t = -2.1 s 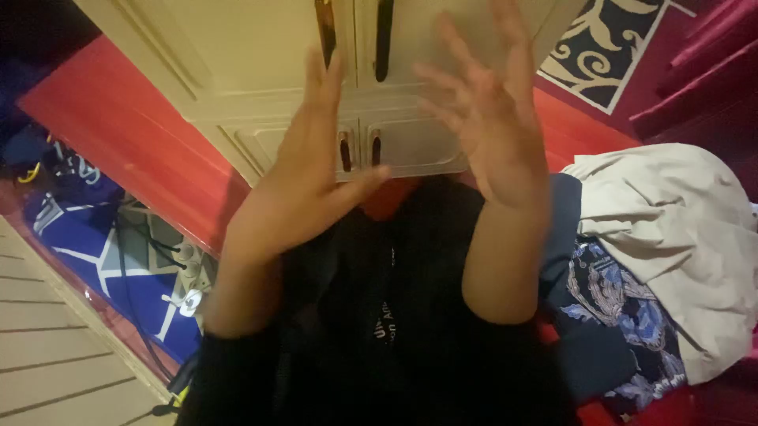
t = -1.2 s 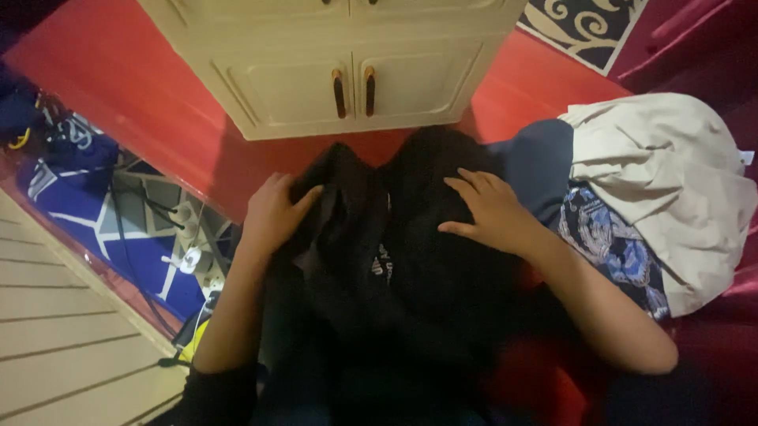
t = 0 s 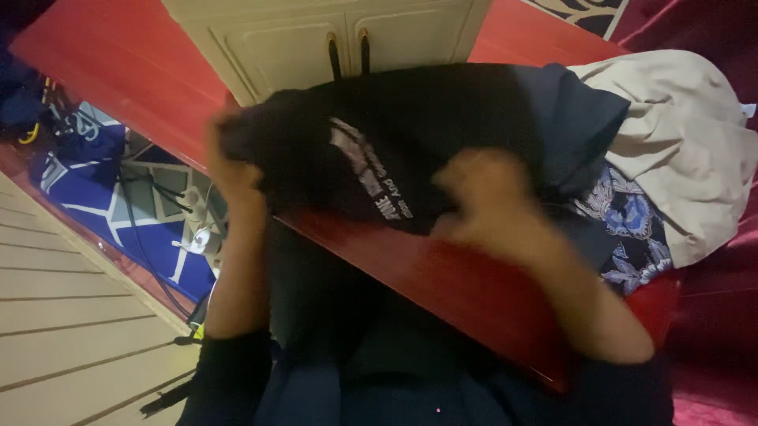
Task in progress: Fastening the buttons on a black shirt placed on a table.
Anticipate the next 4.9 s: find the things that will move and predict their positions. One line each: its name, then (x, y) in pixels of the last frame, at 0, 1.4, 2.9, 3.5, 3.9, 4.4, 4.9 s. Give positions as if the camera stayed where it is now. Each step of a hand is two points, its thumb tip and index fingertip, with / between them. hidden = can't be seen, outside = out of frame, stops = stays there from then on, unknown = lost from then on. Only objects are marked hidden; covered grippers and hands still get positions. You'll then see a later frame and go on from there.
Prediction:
black button-up shirt: (415, 148) (404, 172) (395, 200) (378, 199) (384, 194) (383, 244) (389, 259)
left hand: (260, 142)/(237, 116) (326, 182)/(312, 166) (249, 215)/(266, 199) (328, 231)/(337, 231) (258, 239)/(267, 223) (213, 220)/(194, 196) (370, 203)/(357, 197)
right hand: (438, 229)/(446, 174) (522, 129)/(538, 111) (589, 151)/(594, 136) (497, 213)/(502, 192) unknown

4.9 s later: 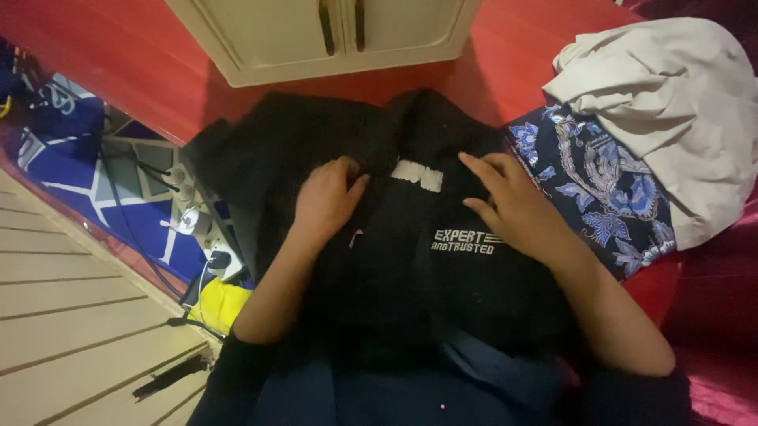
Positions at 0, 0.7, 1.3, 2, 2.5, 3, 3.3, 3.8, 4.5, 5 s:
black button-up shirt: (385, 237) (398, 240) (398, 239) (398, 236) (400, 237) (401, 237) (400, 236) (397, 240) stops
left hand: (365, 177)/(351, 171) (399, 172)/(405, 161) (401, 184)/(408, 161) (404, 197)/(405, 173) (416, 196)/(415, 189) (425, 210)/(427, 201) (425, 211)/(427, 199) (411, 184)/(408, 183) (421, 196)/(410, 188) (420, 194)/(417, 180)
right hand: (468, 206)/(464, 158) (461, 194)/(470, 183) (448, 202)/(457, 191) (451, 196)/(458, 191) (456, 207)/(457, 179) (463, 189)/(461, 176) (464, 189)/(461, 177) (462, 190)/(459, 181) (463, 198)/(460, 187) (439, 199)/(435, 190)

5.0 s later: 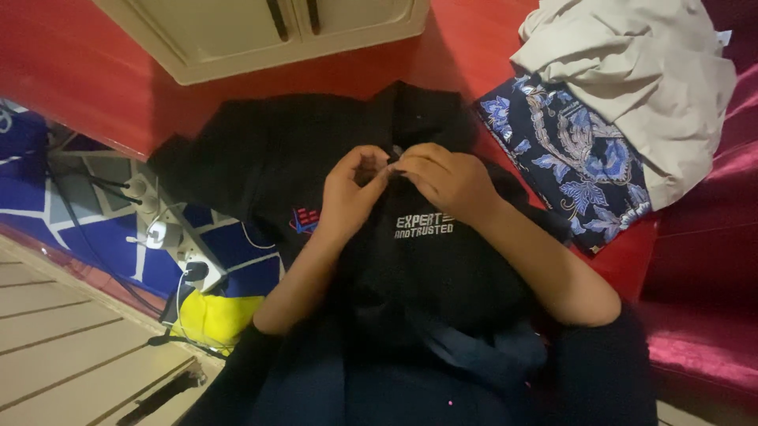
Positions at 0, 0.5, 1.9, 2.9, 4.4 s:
left hand: (389, 172)/(385, 159) (385, 163)/(389, 152) (399, 178)/(400, 165) stops

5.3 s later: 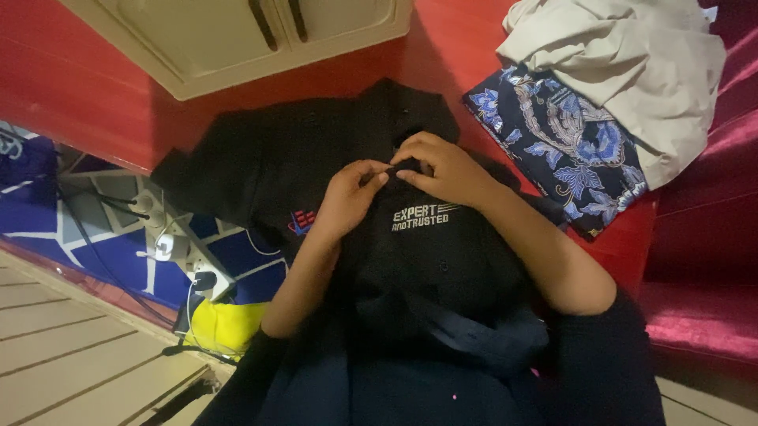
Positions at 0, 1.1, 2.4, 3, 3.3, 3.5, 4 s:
right hand: (401, 177)/(394, 164) (391, 189)/(392, 166) (390, 181)/(391, 166) (391, 172)/(392, 163) stops

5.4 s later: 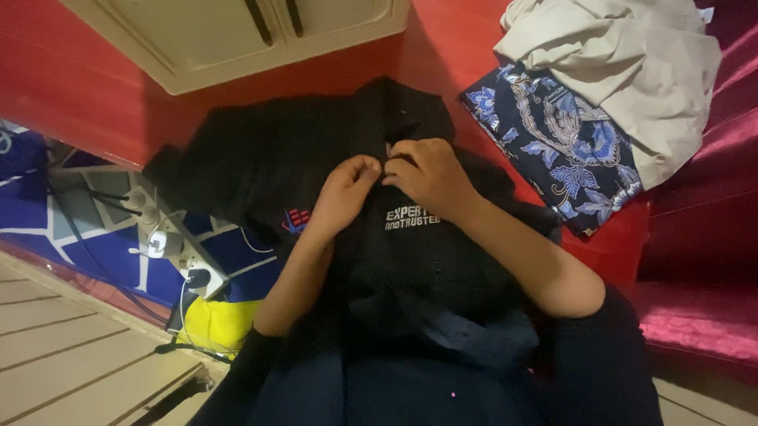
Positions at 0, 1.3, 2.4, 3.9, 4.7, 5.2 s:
black button-up shirt: (367, 222) (369, 225) (369, 222) (372, 216) (396, 219) (403, 215)
left hand: (376, 167)/(380, 173) (375, 167)/(377, 171) (381, 170)/(373, 167) (378, 193)/(368, 183) (411, 190)/(407, 186) (414, 184)/(419, 177)
right hand: (387, 184)/(391, 170) (387, 181)/(396, 167) (410, 150)/(423, 141) (423, 220)/(414, 210) (449, 214)/(425, 203) (454, 175)/(451, 168)

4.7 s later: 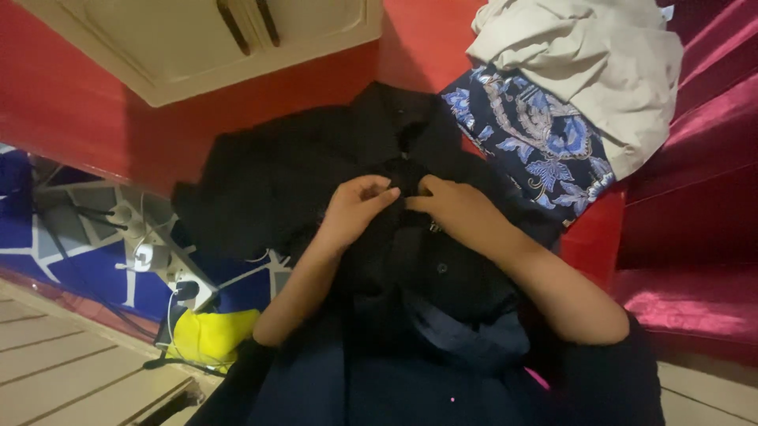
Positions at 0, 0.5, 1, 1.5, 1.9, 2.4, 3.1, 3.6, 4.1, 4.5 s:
left hand: (394, 193)/(390, 190) (396, 188)/(401, 180) (396, 187)/(397, 180) (396, 187)/(396, 180) (398, 190)/(396, 185) (398, 199)/(397, 187) (399, 194)/(401, 179) stops
right hand: (431, 215)/(407, 205) (434, 176)/(430, 170) (427, 184)/(414, 178) (420, 189)/(414, 183) (419, 190)/(413, 181) (413, 195)/(408, 184) (413, 191)/(410, 183) (412, 195)/(408, 186) stops

